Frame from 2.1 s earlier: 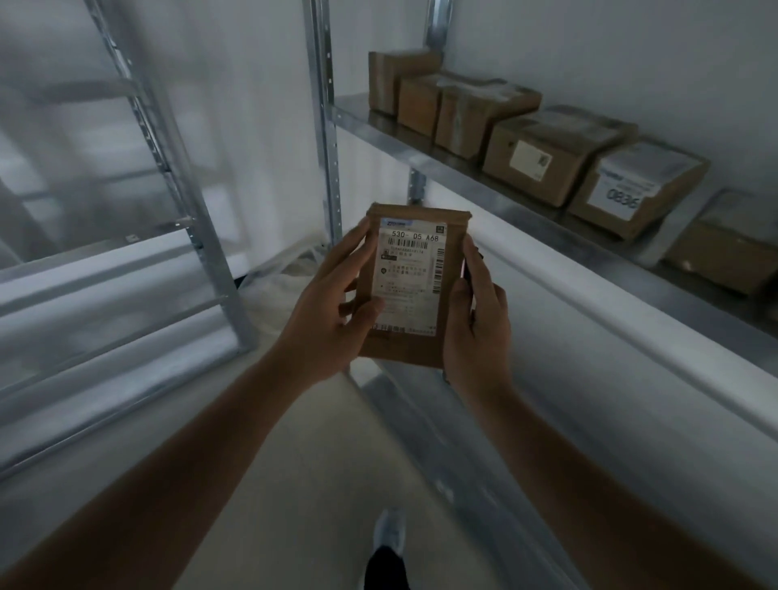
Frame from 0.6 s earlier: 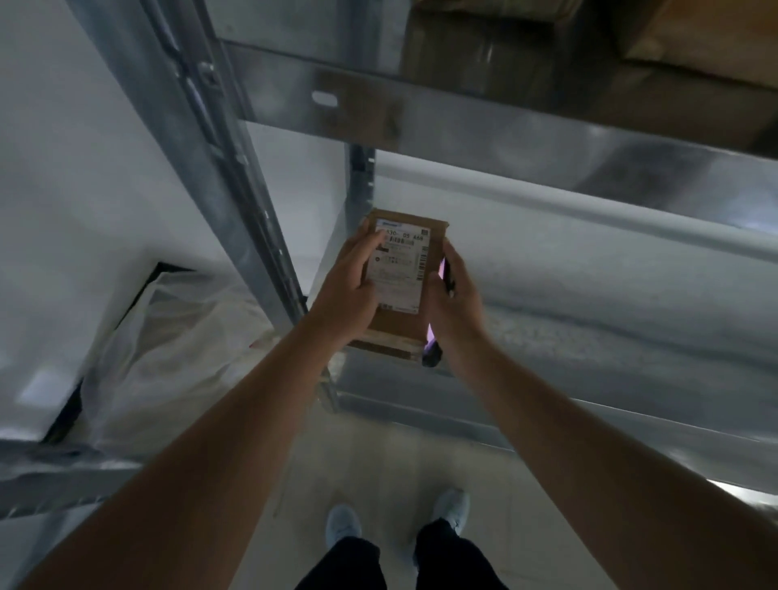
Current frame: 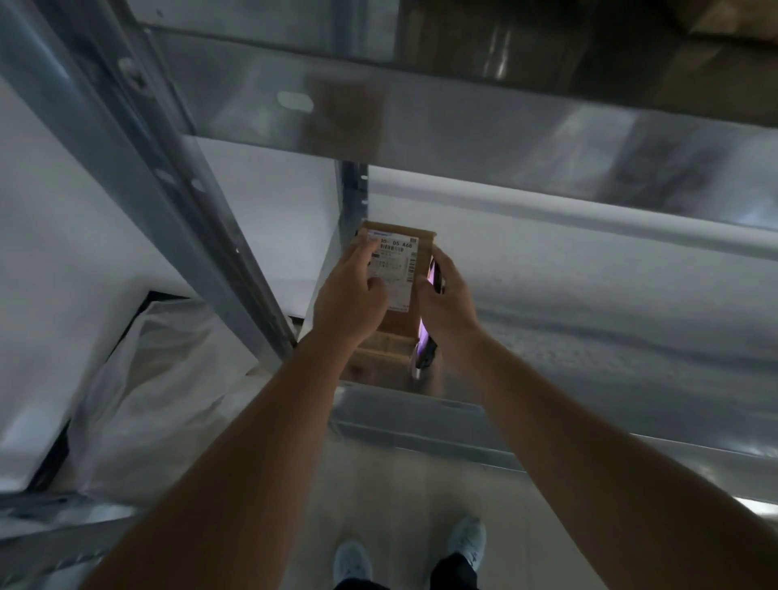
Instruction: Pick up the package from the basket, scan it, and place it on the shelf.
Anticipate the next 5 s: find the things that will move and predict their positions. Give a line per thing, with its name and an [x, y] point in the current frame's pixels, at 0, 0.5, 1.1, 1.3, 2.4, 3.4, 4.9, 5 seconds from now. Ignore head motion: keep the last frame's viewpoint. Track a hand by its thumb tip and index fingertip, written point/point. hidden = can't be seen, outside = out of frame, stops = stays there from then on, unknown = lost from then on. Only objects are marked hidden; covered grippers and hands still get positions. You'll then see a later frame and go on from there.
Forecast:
brown cardboard box with printed label: [393, 282] [402, 285] [402, 313] [402, 313] hidden hidden hidden hidden
small black handheld barcode scanner: [430, 307] [467, 301] [758, 431] outside hidden hidden hidden hidden
left hand: [378, 271]/[376, 237] [406, 271]/[400, 235] [693, 449]/[679, 348] outside unknown
right hand: [420, 273]/[427, 245] [471, 260]/[473, 227] [767, 460]/[772, 381] outside unknown

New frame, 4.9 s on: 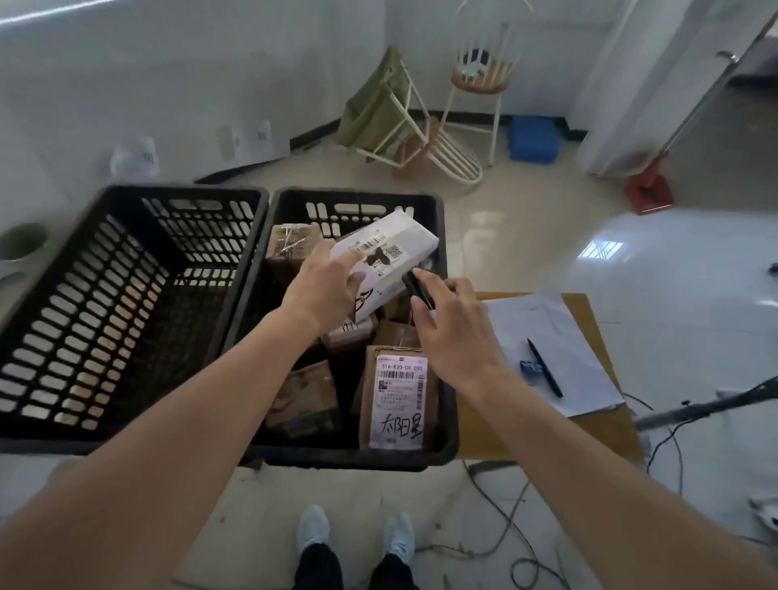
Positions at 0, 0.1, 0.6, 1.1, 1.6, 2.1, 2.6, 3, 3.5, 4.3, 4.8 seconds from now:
white box with barcode label: [383, 255] [384, 255] [388, 251] [362, 248] [288, 225] [234, 170] [125, 182] outside hidden hidden hidden
small black handheld barcode scanner: [417, 288] [416, 285] [423, 277] [399, 295] [337, 303] [298, 198] [182, 142] [4, 242] outside hidden hidden
left hand: [361, 275]/[358, 252] [370, 279]/[349, 245] [381, 284]/[354, 238] [324, 275]/[328, 226] [248, 256]/[251, 198] [186, 233]/[163, 144] [100, 277]/[26, 157] outside unknown
right hand: [415, 299]/[420, 267] [414, 296]/[419, 266] [421, 286]/[425, 258] [395, 297]/[387, 269] [338, 310]/[324, 284] [294, 199]/[295, 168] [184, 159]/[169, 114] outside unknown

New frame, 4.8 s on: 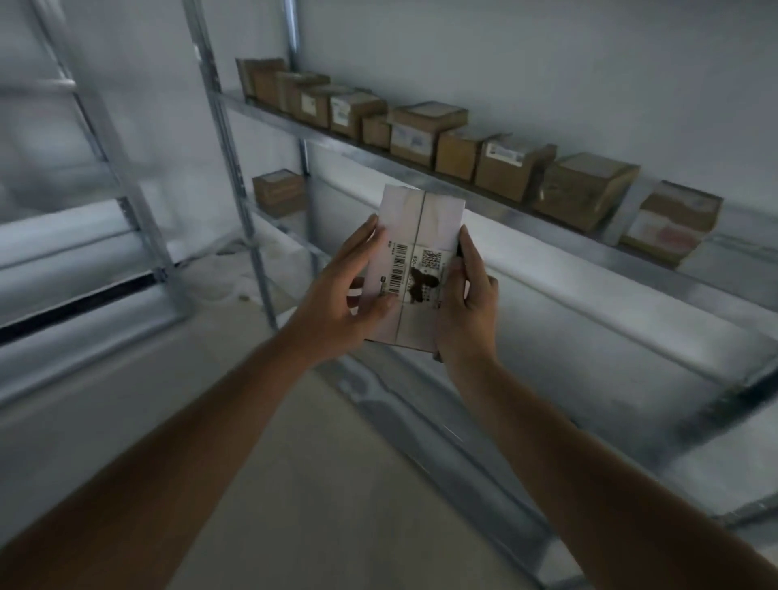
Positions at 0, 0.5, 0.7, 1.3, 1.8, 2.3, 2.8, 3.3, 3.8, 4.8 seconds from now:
white box with barcode label: [412, 269] [315, 204] [278, 186] [238, 160] [256, 157] [255, 155] [272, 166] [278, 172] [273, 165] [222, 146]
small black handheld barcode scanner: [453, 288] [351, 222] [316, 207] [272, 183] [282, 183] [281, 189] [299, 201] [305, 204] [307, 194] [279, 182]
left hand: [393, 300]/[381, 231] [305, 231]/[293, 180] [272, 212]/[262, 168] [238, 185]/[236, 154] [256, 179]/[259, 157] [262, 181]/[272, 166] [278, 185]/[291, 174] [283, 187]/[296, 180] [282, 185]/[293, 177] [264, 182]/[286, 173]
right hand: [460, 259]/[470, 231] [351, 198]/[357, 179] [317, 187]/[325, 171] [270, 164]/[281, 158] [285, 169]/[293, 163] [286, 175]/[298, 174] [305, 189]/[314, 186] [309, 191]/[319, 191] [309, 188]/[319, 185] [274, 183]/[289, 170]

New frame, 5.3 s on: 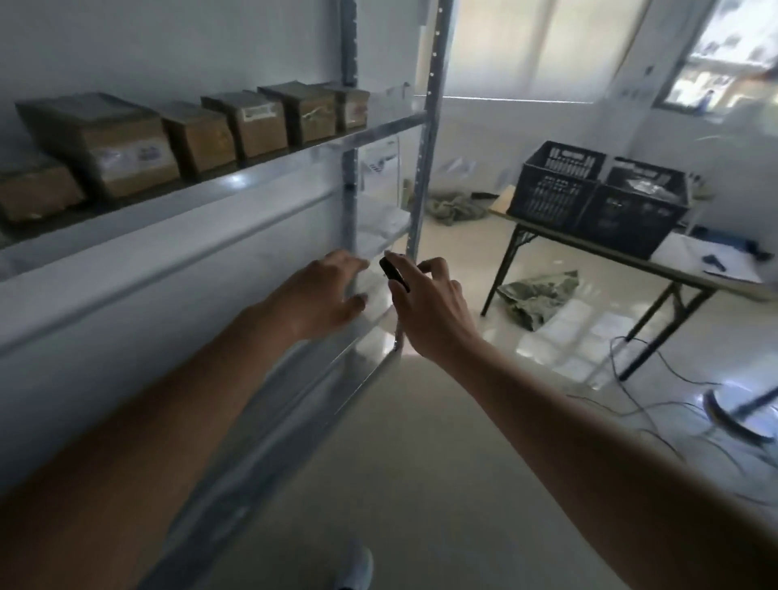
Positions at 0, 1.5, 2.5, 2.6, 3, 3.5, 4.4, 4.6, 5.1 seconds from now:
brown box with handwritten label: hidden [671, 197] [671, 197] [671, 197] [670, 202] [668, 205] [666, 161] [663, 155] [652, 150]
small black handheld barcode scanner: [394, 273] [681, 174] [694, 182] [696, 184] [698, 190] [702, 191] [681, 167] [680, 164] [675, 161]
left hand: [363, 295]/[362, 259] [657, 168]/[662, 153] [673, 183]/[675, 176] [673, 187]/[673, 180] [670, 203]/[665, 186] [674, 206]/[657, 189] [661, 165]/[664, 140] [660, 158]/[661, 137] [646, 155]/[654, 131]
right hand: [394, 279]/[389, 249] [679, 174]/[683, 165] [693, 183]/[697, 180] [695, 184]/[698, 182] [698, 189]/[699, 187] [700, 189]/[702, 186] [682, 166]/[677, 162] [680, 164]/[674, 160] [674, 159]/[667, 158]

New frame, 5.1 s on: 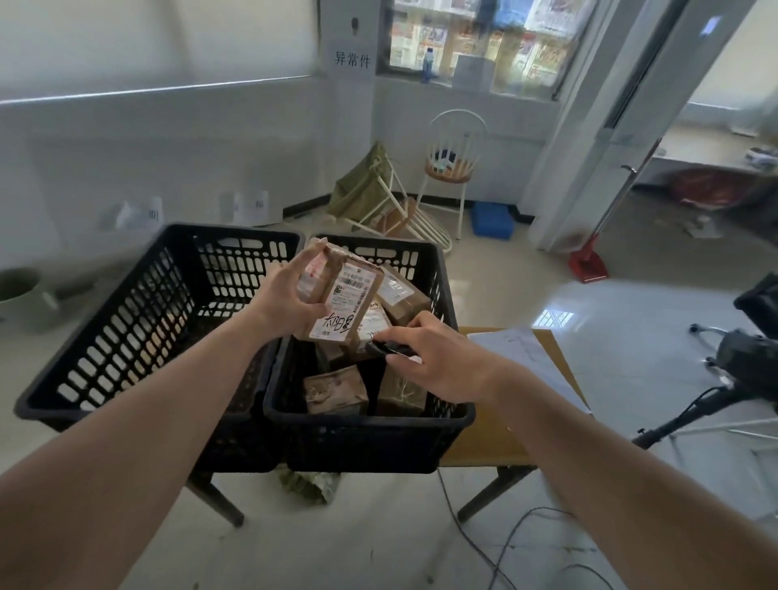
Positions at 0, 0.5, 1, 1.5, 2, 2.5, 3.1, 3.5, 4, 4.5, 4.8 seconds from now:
brown box with handwritten label: [339, 296] [325, 271] [288, 244] [145, 348] hidden hidden hidden hidden hidden hidden hidden
small black handheld barcode scanner: [393, 349] [369, 304] [350, 229] [208, 267] hidden hidden hidden hidden hidden hidden hidden
left hand: [331, 312]/[326, 240] [316, 284]/[308, 218] [271, 259]/[246, 198] [98, 373]/[22, 296] unknown
right hand: [388, 353]/[374, 332] [360, 307]/[356, 287] [346, 217]/[341, 186] [206, 267]/[176, 224] unknown

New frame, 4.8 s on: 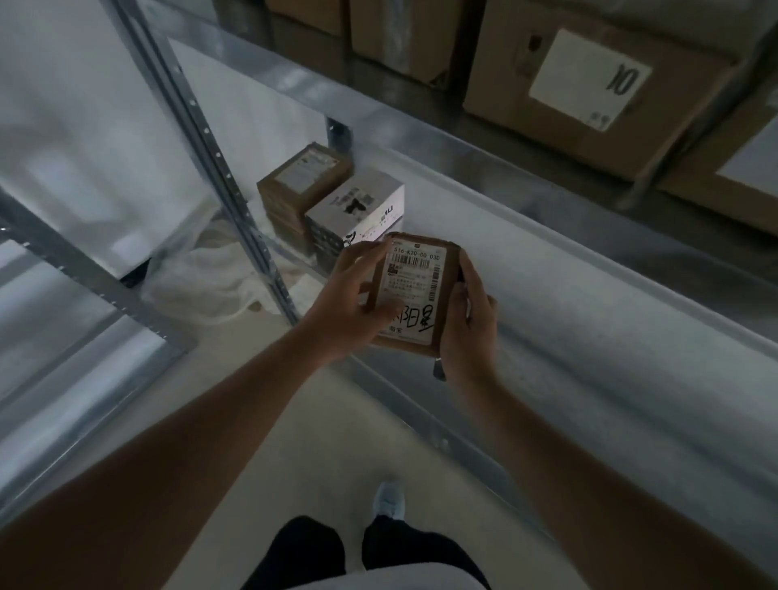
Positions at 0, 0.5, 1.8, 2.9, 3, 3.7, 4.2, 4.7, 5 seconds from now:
brown box with handwritten label: [411, 293] [399, 248] [387, 238] [361, 359] [361, 359] hidden hidden hidden hidden
small black handheld barcode scanner: [451, 319] [444, 273] [445, 244] outside outside hidden hidden hidden hidden
left hand: [399, 304]/[387, 243] [397, 259]/[400, 214] [402, 242]/[415, 203] outside outside unknown
right hand: [458, 280]/[459, 257] [452, 254]/[460, 234] [445, 245]/[464, 228] outside outside unknown

